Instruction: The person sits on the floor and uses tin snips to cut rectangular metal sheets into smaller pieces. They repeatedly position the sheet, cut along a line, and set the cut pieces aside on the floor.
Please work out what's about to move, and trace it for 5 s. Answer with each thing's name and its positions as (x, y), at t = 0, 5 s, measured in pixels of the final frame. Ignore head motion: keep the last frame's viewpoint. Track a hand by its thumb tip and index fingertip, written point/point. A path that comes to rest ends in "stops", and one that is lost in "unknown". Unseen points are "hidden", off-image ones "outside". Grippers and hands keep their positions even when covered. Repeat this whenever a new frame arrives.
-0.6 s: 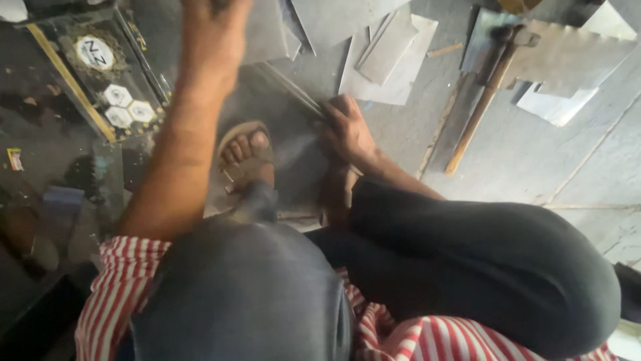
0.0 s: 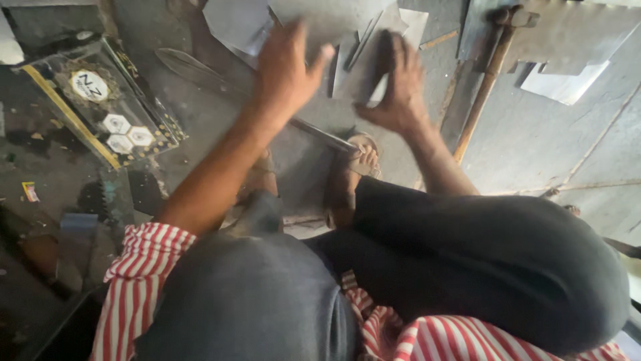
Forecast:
long metal tin snips: (250, 102) (313, 60)
right hand: (358, 104)/(396, 31) (340, 109)/(339, 106)

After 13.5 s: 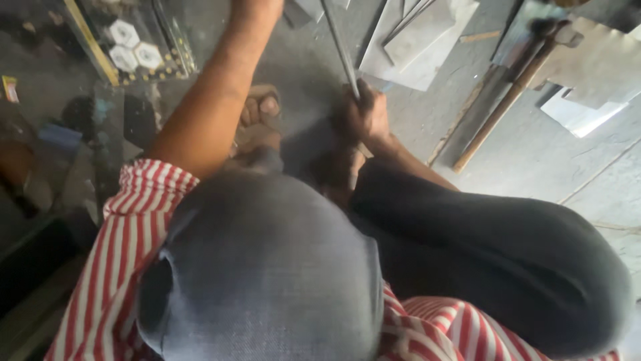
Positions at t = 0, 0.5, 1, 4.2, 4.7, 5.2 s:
long metal tin snips: (338, 40) (345, 43) (351, 40) outside (335, 17) (340, 29)
right hand: (351, 97)/(351, 93) (353, 97)/(360, 85) (353, 90)/(358, 81) (356, 100)/(361, 79) (360, 112)/(362, 84) (353, 97)/(355, 99)

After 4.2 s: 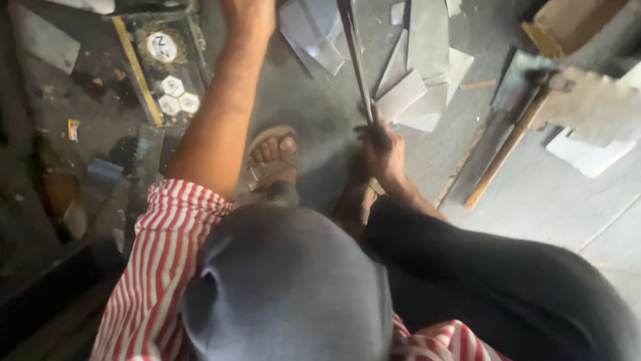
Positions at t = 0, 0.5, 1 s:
long metal tin snips: (353, 45) (347, 64) (352, 73)
right hand: (365, 133)/(370, 115) (369, 144)/(371, 119) (363, 131)/(365, 133)

